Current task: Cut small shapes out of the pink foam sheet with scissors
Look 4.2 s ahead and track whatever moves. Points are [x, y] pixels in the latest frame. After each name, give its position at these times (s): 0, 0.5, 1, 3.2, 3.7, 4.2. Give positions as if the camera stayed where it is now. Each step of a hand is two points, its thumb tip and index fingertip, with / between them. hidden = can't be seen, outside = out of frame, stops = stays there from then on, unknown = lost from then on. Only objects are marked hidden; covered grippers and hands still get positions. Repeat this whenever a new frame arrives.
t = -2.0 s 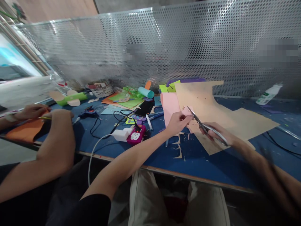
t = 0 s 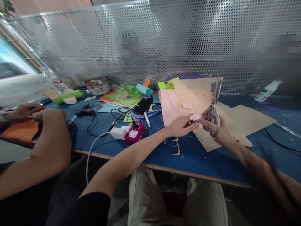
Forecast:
silver metal scissors: [214, 107] [198, 120] [201, 119] [197, 120] stops
small pink foam piece: [195, 117] [192, 119] [185, 109] stops
left hand: [200, 123]/[196, 125] [191, 117]/[188, 128] [186, 106]/[187, 111] [192, 110]/[190, 119] [190, 111]/[189, 117] [190, 111]/[189, 118]
right hand: [199, 120]/[202, 116] [202, 130]/[195, 127] [203, 128]/[197, 125] [201, 128]/[194, 128] [203, 129]/[195, 128] [203, 130]/[196, 130]

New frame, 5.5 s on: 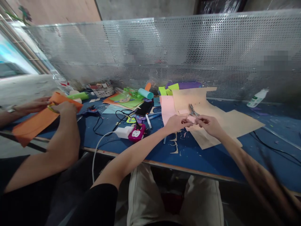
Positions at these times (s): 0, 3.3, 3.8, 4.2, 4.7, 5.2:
silver metal scissors: [193, 111] [196, 123] stops
small pink foam piece: [191, 119] [186, 118] [187, 120] [188, 118] stops
left hand: [193, 125]/[189, 125] [188, 117]/[186, 123] [189, 117]/[188, 124] [190, 115]/[188, 118] stops
right hand: [197, 120]/[195, 123] [194, 129]/[198, 127] [196, 130]/[191, 129] [195, 130]/[192, 127] [197, 131]/[193, 128] [198, 130]/[195, 131]

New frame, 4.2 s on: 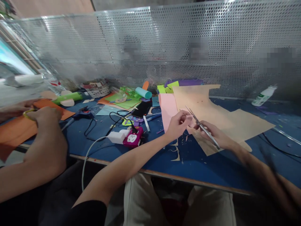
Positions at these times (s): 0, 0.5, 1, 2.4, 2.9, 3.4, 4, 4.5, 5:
silver metal scissors: [200, 124] [200, 125] [200, 127] [201, 128] [200, 128] [201, 128] [201, 129] [203, 118] hidden
small pink foam piece: [190, 120] [188, 117] [188, 119] [189, 120] [188, 119] [188, 119] [188, 120] [187, 116] [185, 114]
left hand: [193, 116]/[190, 120] [190, 114]/[189, 119] [192, 116]/[189, 120] [192, 118]/[189, 123] [193, 118]/[190, 123] [192, 119]/[189, 123] [192, 121]/[188, 125] [189, 114]/[189, 115] [186, 111]/[183, 110]
right hand: [199, 133]/[195, 130] [201, 134]/[196, 130] [203, 134]/[199, 135] [209, 137]/[199, 136] [203, 135]/[201, 136] [208, 137]/[198, 135] [210, 137]/[200, 137] [203, 127]/[200, 126] unknown

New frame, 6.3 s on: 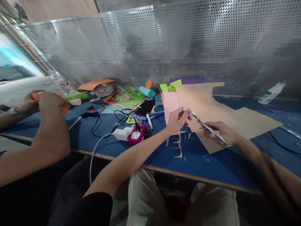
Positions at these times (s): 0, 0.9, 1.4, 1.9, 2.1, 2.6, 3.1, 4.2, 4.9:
left hand: [191, 109]/[191, 115] [194, 114]/[192, 121] [194, 114]/[192, 122] [194, 116]/[191, 123] [193, 115]/[191, 122] [193, 116]/[191, 123] [195, 115]/[193, 122] stops
right hand: [208, 135]/[200, 131] [216, 138]/[200, 134] stops

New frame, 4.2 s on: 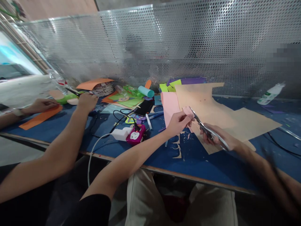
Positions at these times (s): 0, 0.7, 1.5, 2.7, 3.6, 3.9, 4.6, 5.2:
silver metal scissors: [203, 127] [203, 127] [204, 127] [190, 117] [195, 121] stops
small pink foam piece: [188, 112] [188, 113] [189, 113] [179, 110] [182, 111] stops
left hand: [195, 115]/[193, 121] [196, 116]/[192, 123] [195, 116]/[192, 123] [185, 106]/[181, 118] [188, 109]/[185, 119] stops
right hand: [217, 141]/[202, 135] [216, 140]/[200, 134] [217, 140]/[200, 134] [198, 124]/[189, 126] [205, 130]/[196, 128] [204, 130]/[195, 129] [205, 130]/[193, 129] [203, 131]/[193, 130]

